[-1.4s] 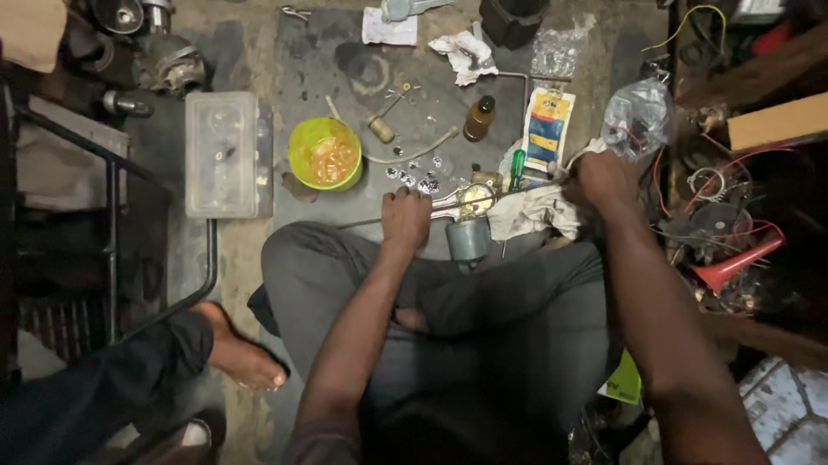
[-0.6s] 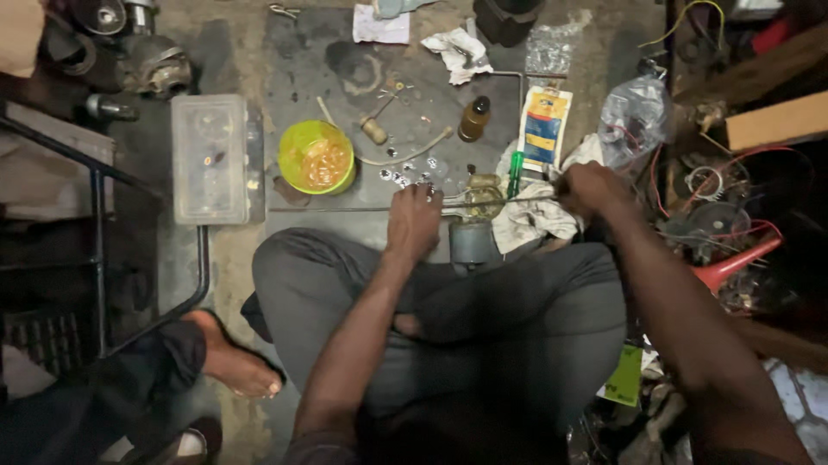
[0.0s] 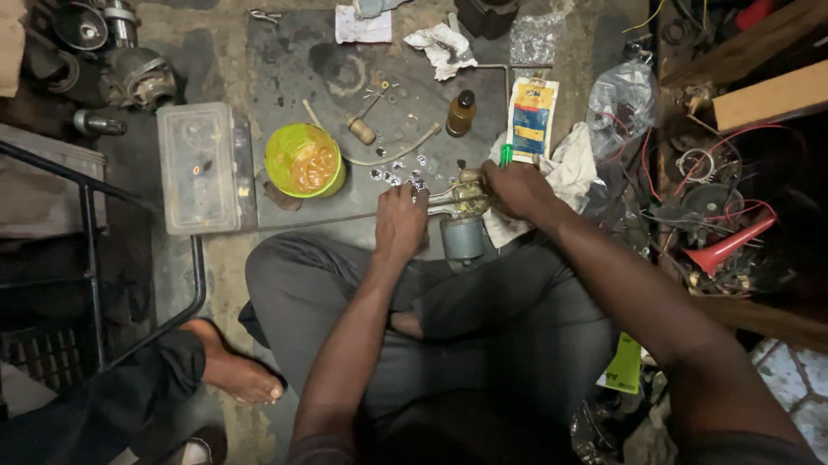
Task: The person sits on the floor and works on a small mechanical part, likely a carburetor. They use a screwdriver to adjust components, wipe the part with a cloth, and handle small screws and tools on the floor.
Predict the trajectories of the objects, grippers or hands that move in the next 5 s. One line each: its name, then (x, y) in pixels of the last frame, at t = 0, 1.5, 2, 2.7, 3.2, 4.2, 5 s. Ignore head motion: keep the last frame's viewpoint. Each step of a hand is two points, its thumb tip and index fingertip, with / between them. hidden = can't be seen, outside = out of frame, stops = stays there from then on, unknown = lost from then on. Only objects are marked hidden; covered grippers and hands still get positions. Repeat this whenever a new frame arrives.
long thin metal rack cable: (339, 220) (316, 217) (323, 221) (311, 221) (308, 226) (297, 226) (245, 182)
left hand: (418, 210)/(422, 197) (421, 220)/(426, 196) (421, 218)/(429, 195) (430, 210)/(427, 183) (433, 211)/(425, 191) (431, 204)/(427, 192) (470, 210)/(475, 195)
right hand: (493, 186)/(494, 175) (480, 204)/(475, 198) (475, 200)/(477, 197) (474, 198)/(475, 194) (461, 200)/(462, 195) (454, 208)/(444, 193) (476, 209)/(475, 203)

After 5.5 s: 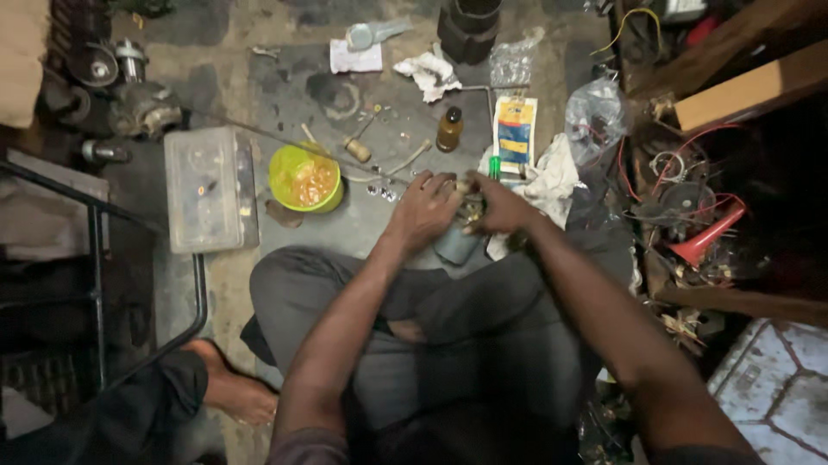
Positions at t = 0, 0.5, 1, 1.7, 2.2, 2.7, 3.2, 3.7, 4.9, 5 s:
wiper motor with open gear housing: (461, 222) (460, 226) (459, 255) (434, 310) (430, 306) (429, 301) (430, 278) (442, 289) (443, 306) (440, 302)
long thin metal rack cable: (291, 143) (353, 120) (419, 95) (327, 151) (324, 152) (332, 148) (351, 166) (365, 184) (354, 174) (353, 173)
flat metal connecting link: hidden hidden hidden hidden hidden hidden hidden outside (480, 315) (477, 301)
left hand: (454, 207)/(456, 192) (464, 213)/(469, 200) (457, 301)/(446, 225) (410, 356)/(431, 283) (406, 349)/(428, 276) (410, 341)/(431, 283) (407, 319)/(425, 265) (413, 302)/(431, 251) (438, 333)/(455, 274) (437, 332)/(451, 275)
right hand: (469, 228)/(465, 172) (461, 209)/(461, 183) (457, 236)/(468, 210) (512, 209)/(517, 184) (546, 198)/(552, 197) (493, 95)/(480, 72) (423, 48)/(425, 49) outside (490, 327)/(479, 295) (490, 327)/(480, 292)

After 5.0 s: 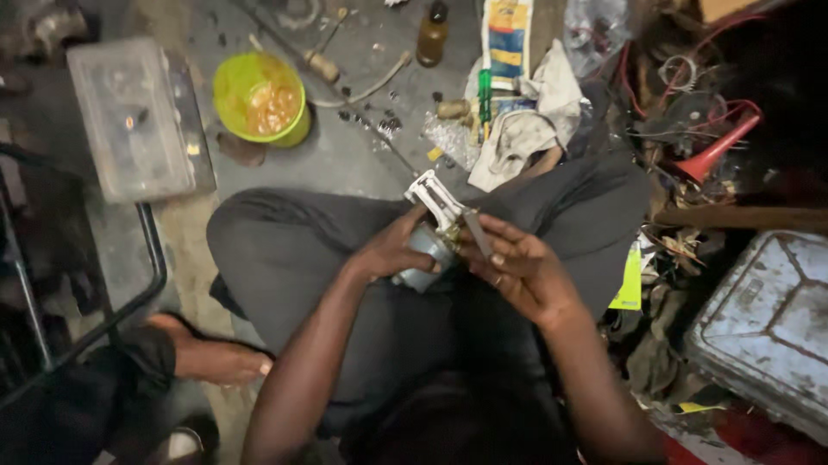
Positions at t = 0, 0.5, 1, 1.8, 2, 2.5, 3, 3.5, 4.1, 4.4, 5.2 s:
wiper motor with open gear housing: (435, 239) (453, 231) (461, 233) (462, 237) stops
long thin metal rack cable: (330, 88) (376, 97) (411, 100) (403, 101) (403, 101) (407, 104) (404, 104) (401, 108) (406, 110) (399, 105) (409, 110)
flat metal connecting link: (479, 234) (502, 225) (487, 217) (479, 215) (473, 208) (471, 201) (470, 204) (474, 205) (476, 207) (478, 213) (478, 217)
left hand: (433, 270)/(444, 209) (442, 267)/(446, 192) (451, 261)/(453, 190) (458, 256)/(448, 191) (455, 257)/(450, 192) (458, 257)/(457, 203) (460, 257)/(454, 196) (462, 252)/(454, 197) (455, 247)/(469, 195) (452, 248)/(468, 193) (455, 253)/(464, 192)
right hand: (495, 260)/(480, 225) (510, 242)/(490, 224) (505, 234)/(495, 219) (487, 242)/(484, 210) (501, 253)/(481, 213) (504, 243)/(474, 209) (497, 243)/(473, 203) (497, 233)/(478, 194) (510, 229)/(474, 197) (513, 242)/(480, 209) (508, 250)/(482, 213)

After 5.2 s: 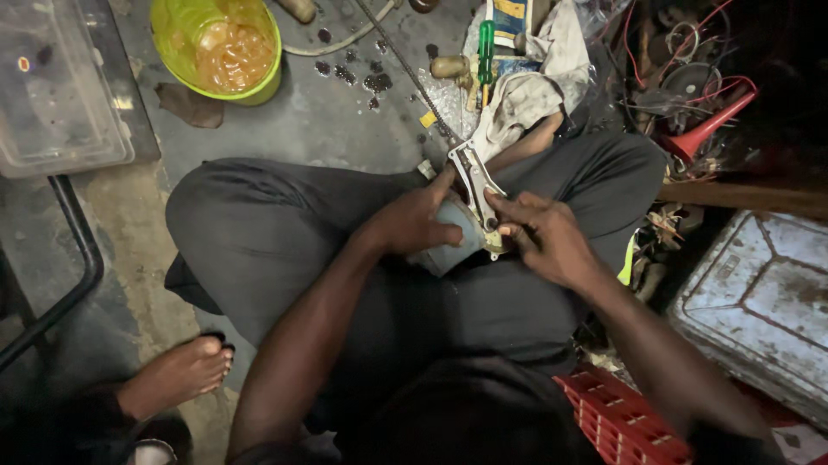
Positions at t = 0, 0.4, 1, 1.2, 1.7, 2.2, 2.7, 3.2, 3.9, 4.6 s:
long thin metal rack cable: (401, 62) (401, 66) (422, 71) (429, 71) (419, 67) (410, 69) (417, 65) (415, 68) (398, 67) (383, 69)
left hand: (457, 239)/(463, 165) (457, 239)/(462, 168) (458, 247)/(464, 171) (458, 251)/(466, 169) (462, 250)/(459, 173) (470, 246)/(457, 170) (460, 246)/(456, 176) (459, 248)/(460, 171) (484, 209)/(475, 203) (477, 201)/(454, 210)
right hand: (515, 233)/(488, 192) (488, 218)/(488, 185) (496, 218)/(500, 214) (498, 220)/(503, 216) (489, 205)/(503, 188) (481, 208)/(485, 184) (499, 214)/(493, 186) (501, 218)/(497, 186) (497, 244)/(487, 211) (503, 242)/(487, 209)

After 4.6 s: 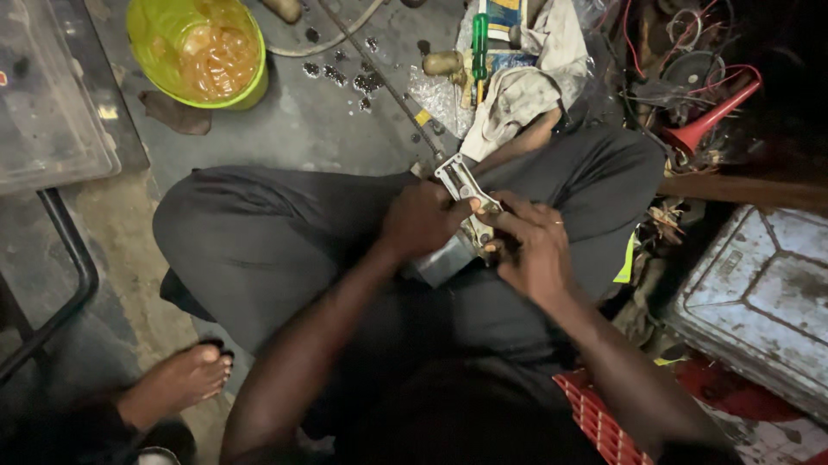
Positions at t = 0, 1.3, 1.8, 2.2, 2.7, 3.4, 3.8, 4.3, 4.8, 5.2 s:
wiper motor with open gear housing: (459, 235) (475, 236) (471, 242) (455, 226) (430, 179) (376, 122) (364, 117) stops
long thin metal rack cable: (373, 71) (405, 64) (394, 75) (339, 49) outside outside outside outside stops
flat metal connecting link: (474, 213) (490, 214) (483, 216) (460, 212) (431, 154) (382, 108) (374, 101) (369, 95) stops
dark rag: (180, 292) (180, 292) (180, 292) (180, 292) (180, 292) (180, 292) (164, 293) (142, 294) (355, 167) (327, 120)
left hand: (473, 204)/(450, 213) (486, 223)/(467, 169) (478, 223)/(458, 185) (466, 261)/(441, 179) (447, 205)/(417, 131) (381, 126)/(371, 92) (165, 247)/(121, 232) (137, 310)/(130, 295) (357, 174)/(324, 146) (312, 154)/(308, 114)
right hand: (500, 246)/(483, 214) (493, 218)/(486, 180) (483, 211)/(486, 191) (452, 190)/(445, 174) (411, 129)/(400, 107) (375, 83)/(382, 89) (377, 89)/(382, 83) (399, 74)/(395, 48) (375, 199)/(362, 171) (344, 146)/(332, 125)

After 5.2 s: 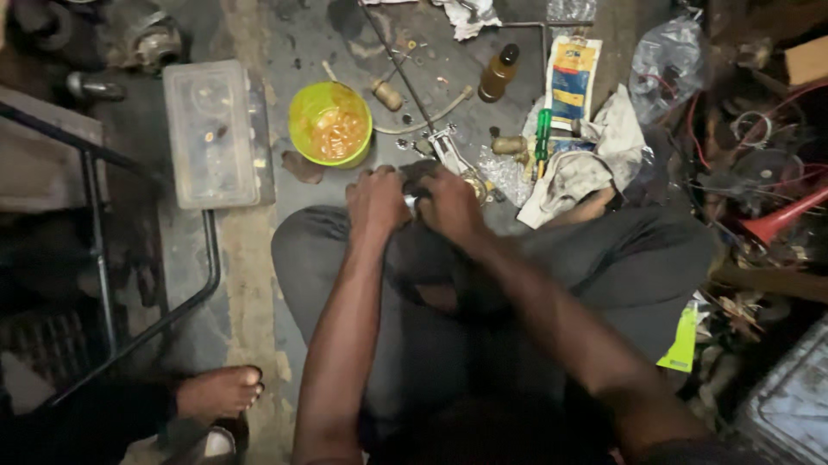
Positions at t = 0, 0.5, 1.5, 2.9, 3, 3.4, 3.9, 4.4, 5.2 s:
dark rag: (417, 181) (449, 227) (433, 241) (434, 231) (427, 233) (368, 220) (375, 222) (378, 219) (378, 215)
left hand: (401, 204)/(404, 176) (473, 255)/(461, 213) (398, 243)/(431, 199) (448, 250)/(435, 204) (432, 235)/(418, 201) (380, 212)/(363, 186) (388, 214)/(376, 188) stops
right hand: (425, 201)/(420, 185) (460, 228)/(453, 209) (519, 347)/(533, 330) (461, 240)/(448, 228) (459, 242)/(432, 243) (428, 95)/(420, 86) (431, 64)/(419, 46) (429, 56)/(423, 50) (433, 50)/(429, 42)

